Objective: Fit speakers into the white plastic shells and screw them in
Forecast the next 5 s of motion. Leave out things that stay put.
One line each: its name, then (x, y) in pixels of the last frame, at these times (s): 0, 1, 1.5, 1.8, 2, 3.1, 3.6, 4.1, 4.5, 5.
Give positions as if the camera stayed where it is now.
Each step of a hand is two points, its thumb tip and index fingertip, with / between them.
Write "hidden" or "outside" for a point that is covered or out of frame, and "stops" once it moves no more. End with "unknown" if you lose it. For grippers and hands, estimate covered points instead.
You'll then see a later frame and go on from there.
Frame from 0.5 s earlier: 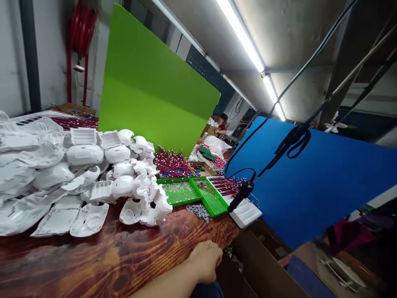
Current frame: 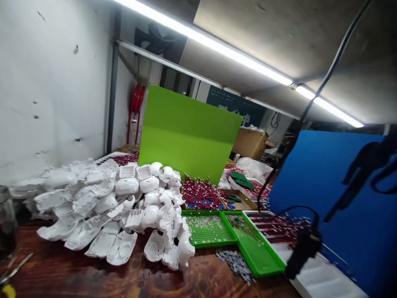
green circuit board strip with wires: hidden hidden hidden hidden hidden hidden hidden (246, 182) (245, 220) (227, 212)

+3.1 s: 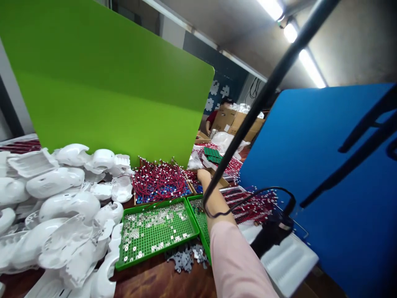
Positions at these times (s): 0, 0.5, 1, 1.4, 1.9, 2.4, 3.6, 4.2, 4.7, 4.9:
green circuit board strip with wires: hidden hidden (214, 162) (207, 215) (186, 207) (182, 205) (182, 211) stops
right hand: (194, 176)/(196, 173) (200, 169)/(203, 166) (218, 158)/(210, 167) (211, 190)/(197, 196) (199, 198)/(188, 201) (187, 211)/(187, 204) (183, 212)/(183, 214) (185, 209)/(182, 210) (184, 215)/(180, 216) (185, 215)/(181, 213)

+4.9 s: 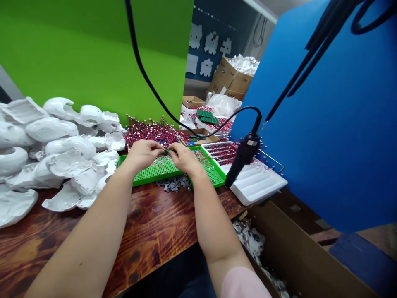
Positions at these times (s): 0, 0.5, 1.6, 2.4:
green circuit board strip with wires: (166, 151) (168, 153) (173, 148) (174, 150)
left hand: (162, 151)/(163, 151) (166, 153)/(164, 153) (168, 151)/(167, 151) (171, 147)/(170, 147)
right hand: (169, 152)/(166, 152) (170, 153)/(169, 156) (178, 147)/(176, 150) (170, 154)/(173, 153)

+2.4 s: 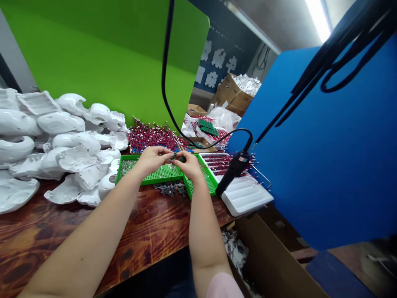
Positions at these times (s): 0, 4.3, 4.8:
white plastic shell: hidden (101, 253) (82, 246)
left hand: (173, 154)/(172, 153) (83, 231)/(92, 224) unknown
right hand: (172, 160)/(175, 159) (151, 130)/(145, 128) (153, 116)/(139, 109)

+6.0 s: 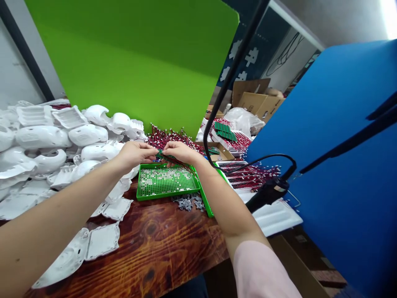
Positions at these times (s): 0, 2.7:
small green circuit board with wires: (160, 154) (170, 147)
right hand: (162, 153)/(164, 153) (172, 147)/(173, 146)

